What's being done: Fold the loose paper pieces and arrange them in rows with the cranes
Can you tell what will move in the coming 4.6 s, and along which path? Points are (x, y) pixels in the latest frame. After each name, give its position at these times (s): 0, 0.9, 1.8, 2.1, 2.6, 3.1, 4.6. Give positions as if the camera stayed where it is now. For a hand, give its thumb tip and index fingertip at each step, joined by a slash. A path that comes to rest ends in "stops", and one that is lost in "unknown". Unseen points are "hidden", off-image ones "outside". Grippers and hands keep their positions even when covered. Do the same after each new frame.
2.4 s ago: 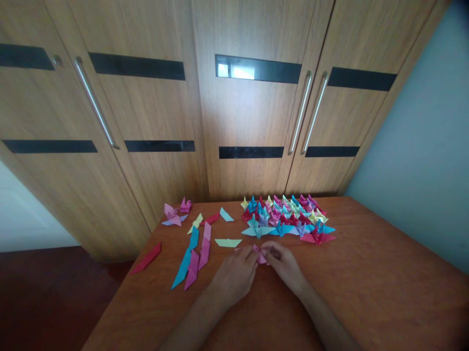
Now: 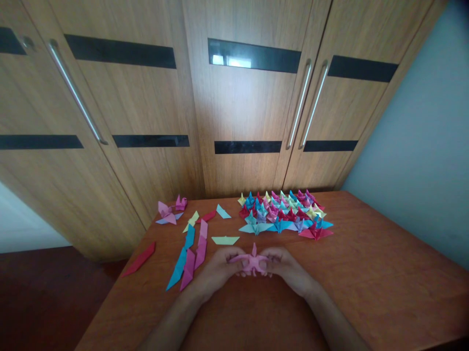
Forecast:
light pink paper crane: (254, 262) (253, 247) (276, 243) (294, 236) stops
left hand: (249, 262)/(251, 269) (239, 248)/(240, 257) (248, 259)/(250, 264) stops
right hand: (262, 265)/(259, 271) (279, 238)/(278, 246) (283, 251)/(283, 253) (301, 243)/(302, 246) (299, 241)/(301, 244) (299, 241)/(302, 246) (251, 253)/(253, 262)

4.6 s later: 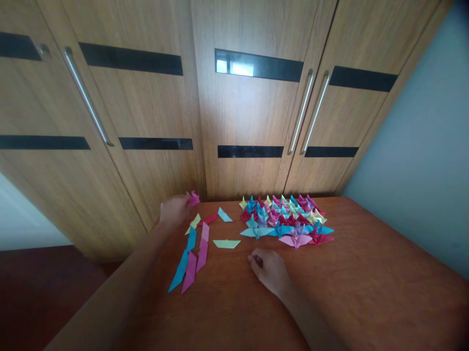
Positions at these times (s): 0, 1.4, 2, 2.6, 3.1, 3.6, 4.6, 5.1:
magenta paper crane: hidden (249, 253) (249, 261) (249, 260) (254, 265) (255, 259) (255, 254) (272, 242)
right hand: (252, 257)/(254, 266) (256, 256)/(258, 256) (255, 261)/(252, 260) (254, 262)/(251, 262) (266, 261)/(263, 264) (275, 253)/(278, 263) (261, 260)/(259, 262) (279, 247)/(279, 249)

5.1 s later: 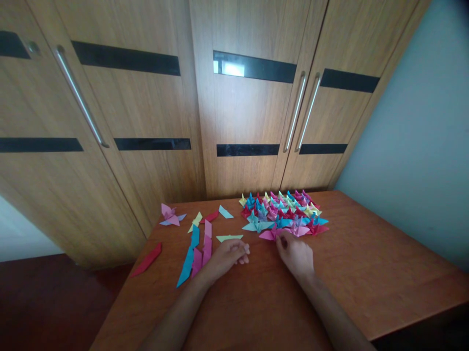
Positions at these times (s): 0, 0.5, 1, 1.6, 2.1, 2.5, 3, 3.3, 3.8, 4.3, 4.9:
light pink paper crane: (169, 214) (169, 214) (169, 214) (169, 214) (169, 214) (170, 214) (180, 207) (246, 237) (255, 245) (252, 256) (257, 256)
left hand: (249, 247)/(249, 255) (248, 248)/(249, 255) (249, 249)/(249, 255) (248, 248)/(249, 254) (209, 219)/(211, 222) (168, 208)/(163, 205) (179, 208)/(179, 210) (239, 237)/(243, 236) (253, 252)/(256, 247) (246, 256)/(251, 257) (252, 257)/(253, 262)
right hand: (280, 239)/(280, 241) (276, 242)/(276, 245) (278, 236)/(280, 241) (268, 245)/(270, 250) (258, 253)/(260, 261) (257, 252)/(260, 260) (257, 251)/(260, 259) (265, 241)/(260, 251) (259, 246)/(258, 252) (258, 253)/(257, 259) (265, 252)/(262, 260)

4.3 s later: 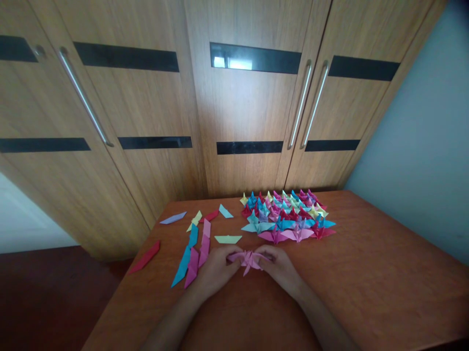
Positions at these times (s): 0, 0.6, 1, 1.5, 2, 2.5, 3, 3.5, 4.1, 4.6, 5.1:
light pink paper crane: (248, 259) (252, 259) (253, 259) (250, 254) (246, 252) (247, 253) (249, 248) (244, 243) (247, 238) (247, 239) (251, 238)
left hand: (243, 259)/(248, 259) (247, 261)/(249, 266) (244, 261)/(244, 264) (235, 254)/(234, 262) (232, 251)/(231, 258) (238, 255)/(237, 261) (225, 244)/(233, 239) (217, 250)/(226, 244) (220, 250)/(222, 251) (219, 250)/(221, 251) (218, 251)/(223, 246)
right hand: (255, 257)/(254, 262) (261, 256)/(258, 264) (268, 254)/(268, 261) (272, 250)/(275, 260) (269, 243)/(268, 255) (253, 261)/(255, 268) (260, 255)/(259, 261) (255, 245)/(255, 251) (257, 242)/(259, 247) (257, 242)/(260, 248) (251, 265)/(254, 275)

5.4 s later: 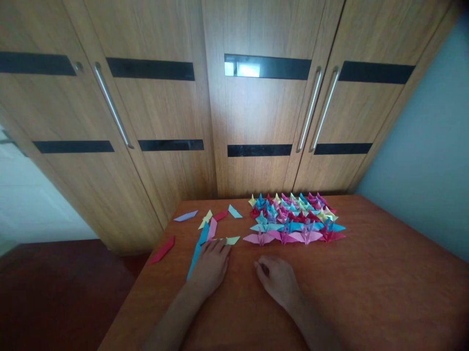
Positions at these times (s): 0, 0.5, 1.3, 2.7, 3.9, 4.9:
magenta folded paper boat: hidden hidden (186, 265) (275, 260) (269, 256) (273, 248)
pale green folded paper boat: (232, 240) (221, 253) stops
left hand: (226, 257)/(233, 248) (205, 265)/(215, 253) (185, 273)/(183, 266) (266, 272)/(276, 260) (294, 302)/(288, 272) (299, 295)/(292, 267)
right hand: (259, 263)/(262, 274) (259, 265)/(261, 275) (260, 265)/(262, 274) (279, 254)/(277, 254) (297, 269)/(291, 267) (298, 270)/(291, 268)

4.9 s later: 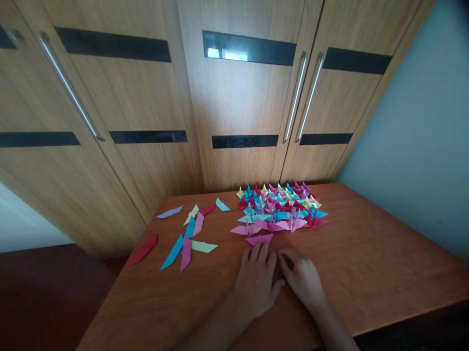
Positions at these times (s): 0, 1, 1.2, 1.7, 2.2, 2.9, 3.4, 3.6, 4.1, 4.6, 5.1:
blue folded paper boat: (173, 253) (173, 253) (173, 253) (173, 252) (173, 250) (222, 248) (264, 266) (267, 264) (289, 244) (284, 240) (284, 240)
left hand: (284, 281)/(278, 255) (284, 281)/(277, 254) (264, 270)/(263, 247) (176, 252)/(175, 246) (172, 255)/(172, 250) (226, 250)/(224, 251) (264, 268)/(266, 270) (257, 266)/(260, 269) (240, 265)/(244, 267) stops
right hand: (284, 258)/(277, 257) (284, 258)/(277, 256) (283, 257)/(277, 257) (282, 259)/(277, 258) (282, 258)/(277, 258) (276, 254)/(272, 256) (267, 261)/(267, 270) (277, 253)/(274, 263) (297, 239)/(305, 247) (292, 235)/(301, 241) (293, 234)/(301, 241)

